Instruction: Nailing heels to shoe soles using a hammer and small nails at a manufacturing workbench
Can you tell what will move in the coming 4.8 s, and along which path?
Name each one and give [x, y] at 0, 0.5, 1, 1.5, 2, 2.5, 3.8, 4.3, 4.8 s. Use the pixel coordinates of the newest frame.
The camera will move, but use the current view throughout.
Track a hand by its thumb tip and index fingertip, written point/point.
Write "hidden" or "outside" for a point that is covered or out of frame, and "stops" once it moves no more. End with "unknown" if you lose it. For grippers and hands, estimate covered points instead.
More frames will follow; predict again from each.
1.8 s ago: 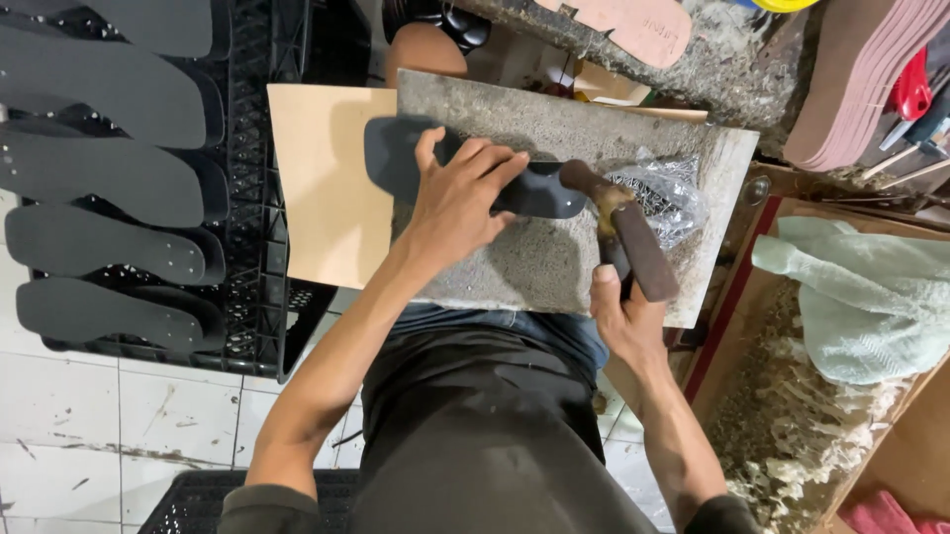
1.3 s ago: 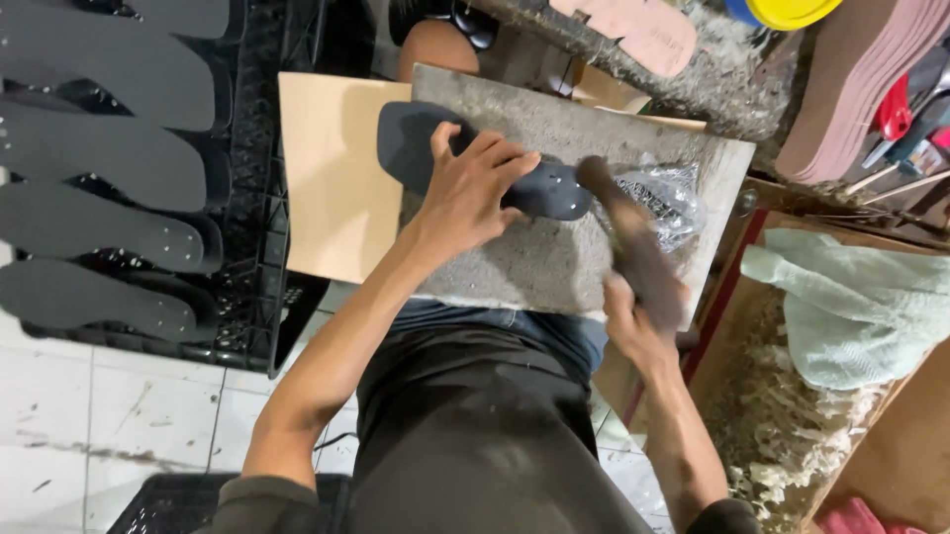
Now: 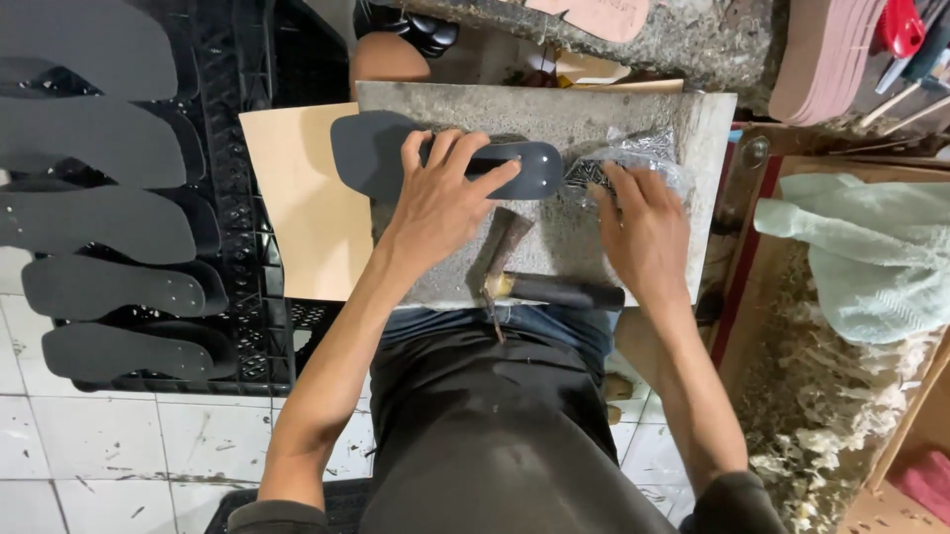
cobbler's hammer with black handle: [527, 286] [527, 286] [527, 286] [527, 286] [527, 286] [564, 285] [710, 303] [697, 334] [573, 218]
small metal nail: hidden hidden [612, 181] [536, 228] [526, 184] [525, 186] [509, 190] [509, 190] hidden
left hand: [489, 192]/[514, 169] [495, 200]/[514, 166] [531, 204]/[532, 181] [537, 250]/[529, 216] [520, 186]/[518, 186] [518, 187]/[518, 194] [479, 206]/[485, 149] [482, 208]/[484, 152] [474, 209]/[479, 151]
right hand: [594, 200]/[600, 188] [586, 188]/[598, 177] [619, 180]/[624, 176] [556, 239]/[540, 229] [537, 308]/[546, 273] [566, 319]/[574, 287] [647, 343]/[635, 286] [638, 338]/[623, 284] [556, 259]/[564, 224]

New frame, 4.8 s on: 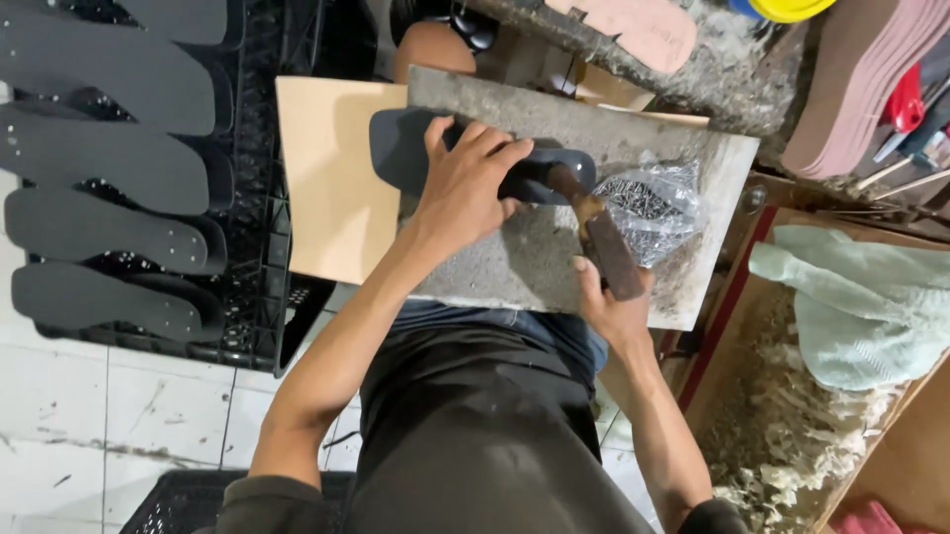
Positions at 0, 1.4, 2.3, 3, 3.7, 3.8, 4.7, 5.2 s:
cobbler's hammer with black handle: [597, 230] [573, 278] stops
black shoe sole with heel: [478, 160] [112, 247] [109, 239] stops
black shoe sole with heel: hidden outside outside [471, 128] [560, 292] [560, 293] [601, 284] [560, 262]
left hand: [508, 205]/[524, 149] [92, 251]/[81, 254] [264, 210]/[250, 196] [371, 80]/[433, 73] [570, 253]/[564, 242] [566, 255]/[557, 245] [581, 322]/[572, 287] [543, 204]/[571, 205]
right hand: [575, 267]/[588, 234] [172, 275]/[174, 237] [339, 14]/outside [483, 237]/[543, 158] [592, 258]/[603, 207] [588, 257]/[601, 207] [588, 316]/[637, 225] [650, 212]/[649, 191]

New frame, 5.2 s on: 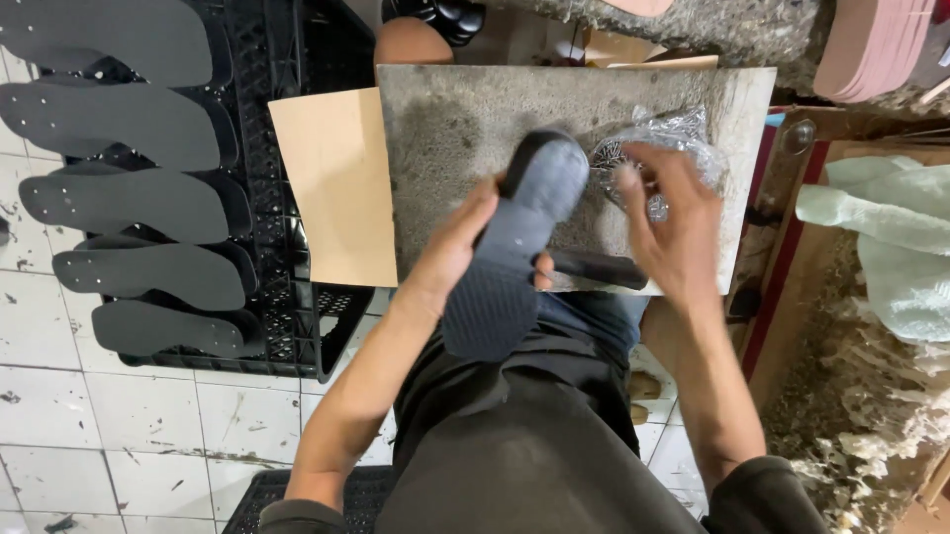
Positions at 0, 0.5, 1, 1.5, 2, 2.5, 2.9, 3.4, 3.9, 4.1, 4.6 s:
black shoe sole with heel: [515, 245] [452, 145] [449, 154] stops
left hand: [491, 188]/[525, 184] [525, 169]/[533, 147] [544, 180]/[548, 144] [580, 220]/[580, 185] [535, 186]/[536, 152] [523, 185]/[536, 158] [546, 218]/[556, 185] [535, 223]/[552, 211] [540, 224]/[555, 212] [539, 225]/[555, 211] [545, 230]/[560, 217]
right hand: [623, 177]/[620, 155] [630, 176]/[630, 164] [626, 172]/[627, 170] [591, 211]/[585, 202] [588, 191]/[572, 181] [590, 253]/[578, 242] [569, 255]/[567, 250] [577, 247]/[582, 244] [589, 237]/[593, 241] [592, 231]/[589, 231] [585, 236]/[594, 236]

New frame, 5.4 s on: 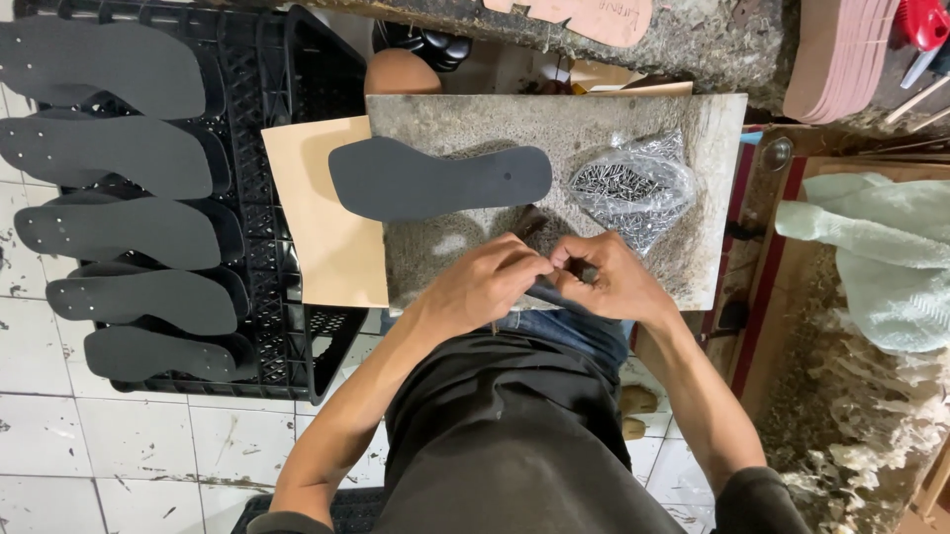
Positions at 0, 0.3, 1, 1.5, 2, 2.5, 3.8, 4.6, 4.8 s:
cobbler's hammer with black handle: [540, 291] [525, 280] [554, 282] [554, 282] [578, 280] [594, 237] [662, 276] [614, 284] [587, 230]
small metal nail: [552, 267] [505, 216] [475, 203] [523, 190] [537, 180] [529, 177] [525, 166] stops
left hand: [536, 271]/[551, 269] [503, 229]/[506, 223] [475, 207]/[469, 206] [521, 189]/[515, 190] [539, 180]/[536, 185] [531, 186]/[530, 188] [510, 226]/[498, 166] [506, 228]/[500, 172] [504, 231]/[500, 175]
right hand: [553, 278]/[562, 285] [546, 305]/[549, 276] [531, 194]/[532, 179] [554, 254]/[568, 229] [584, 307]/[593, 283] [583, 273]/[576, 257] [600, 290]/[584, 298] [550, 267]/[570, 245] [572, 267]/[581, 240]

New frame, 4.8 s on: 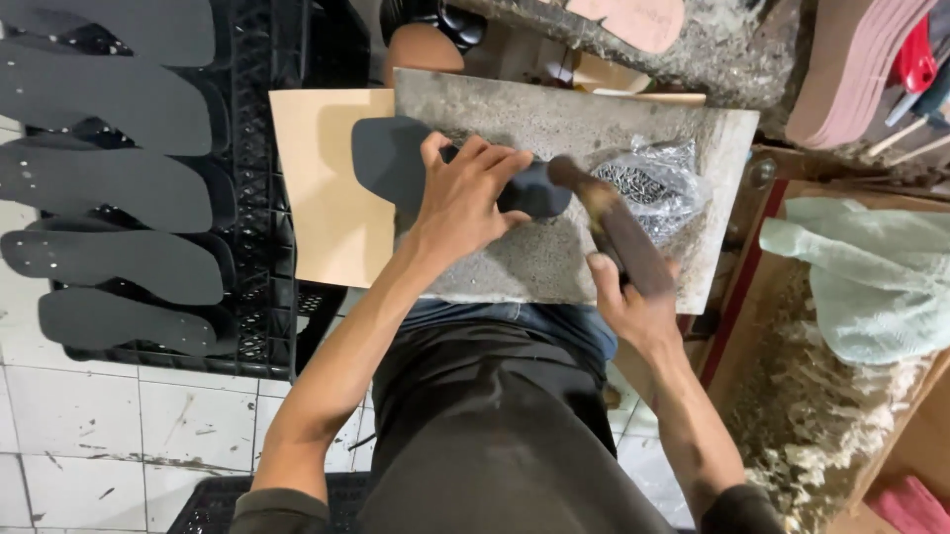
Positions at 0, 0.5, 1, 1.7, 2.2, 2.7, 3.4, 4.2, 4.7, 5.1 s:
cobbler's hammer with black handle: [616, 225] [569, 286] [573, 281] [573, 281] [573, 281] [586, 276] [618, 232] [719, 311] [638, 276] [580, 227]
small metal nail: hidden hidden [616, 184] [602, 214] [557, 178] [564, 175] [556, 174] stops
left hand: [522, 219]/[527, 162] [524, 193]/[555, 148] [524, 192]/[547, 163] [601, 232]/[600, 202] [548, 185]/[558, 178] [564, 174]/[561, 177] [564, 183]/[550, 188] [520, 200]/[521, 135] [518, 199]/[523, 136] [513, 196]/[522, 135]
right hand: [589, 261]/[598, 235] [582, 309]/[608, 291] [619, 184]/[626, 185] [641, 200]/[655, 166] [577, 292]/[590, 256] [591, 306]/[603, 279] [598, 280]/[610, 249] [683, 313]/[649, 300] [572, 251]/[578, 218] [556, 245]/[572, 221]

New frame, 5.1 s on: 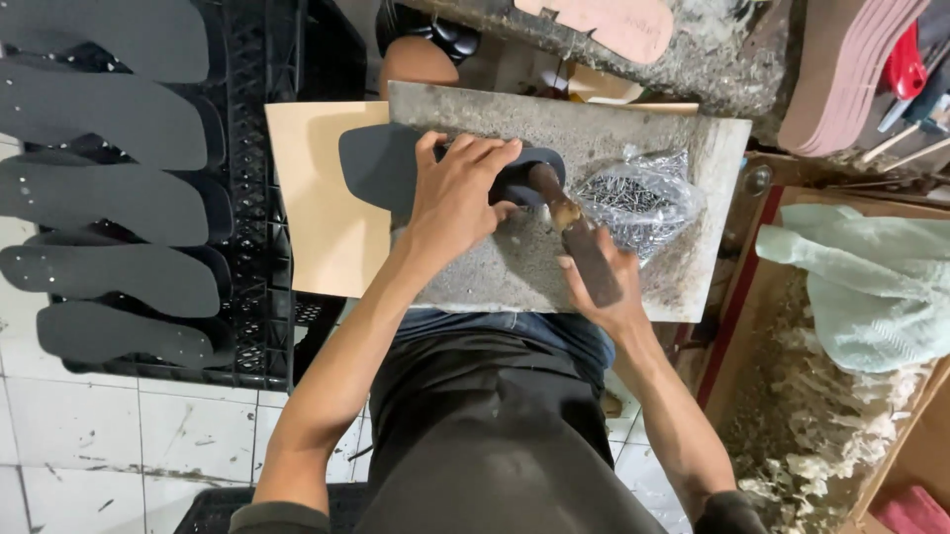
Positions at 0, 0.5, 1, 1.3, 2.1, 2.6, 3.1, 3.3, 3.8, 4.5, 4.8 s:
cobbler's hammer with black handle: [574, 234] [575, 277] [574, 277] [574, 277] [574, 277] [574, 277] [571, 283] [636, 269] [604, 215] [580, 210] [577, 218]
black shoe sole with heel: [450, 169] [454, 161] [472, 168] [468, 184] [472, 169] [472, 169] [470, 170] [470, 173] [463, 171] [457, 169] [454, 173]
small metal nail: hidden hidden hidden [617, 187] [562, 222] [546, 200] [545, 170] [547, 172] [538, 173] [529, 170] [525, 173]
left hand: [510, 203]/[519, 143] [514, 198]/[532, 142] [513, 207]/[534, 180] [507, 204]/[517, 216] [571, 247]/[568, 223] [542, 202]/[539, 203] [542, 167]/[540, 174] [545, 171]/[541, 177] [533, 168]/[532, 178] stops
right hand: [554, 251]/[569, 227] [575, 301]/[591, 287] [611, 191]/[621, 184] [618, 189]/[621, 188] [563, 230]/[565, 217] [566, 246]/[568, 228] [575, 315]/[586, 289] [596, 299]/[602, 291] [582, 266]/[585, 232] [570, 258]/[574, 222] [581, 274]/[579, 242]

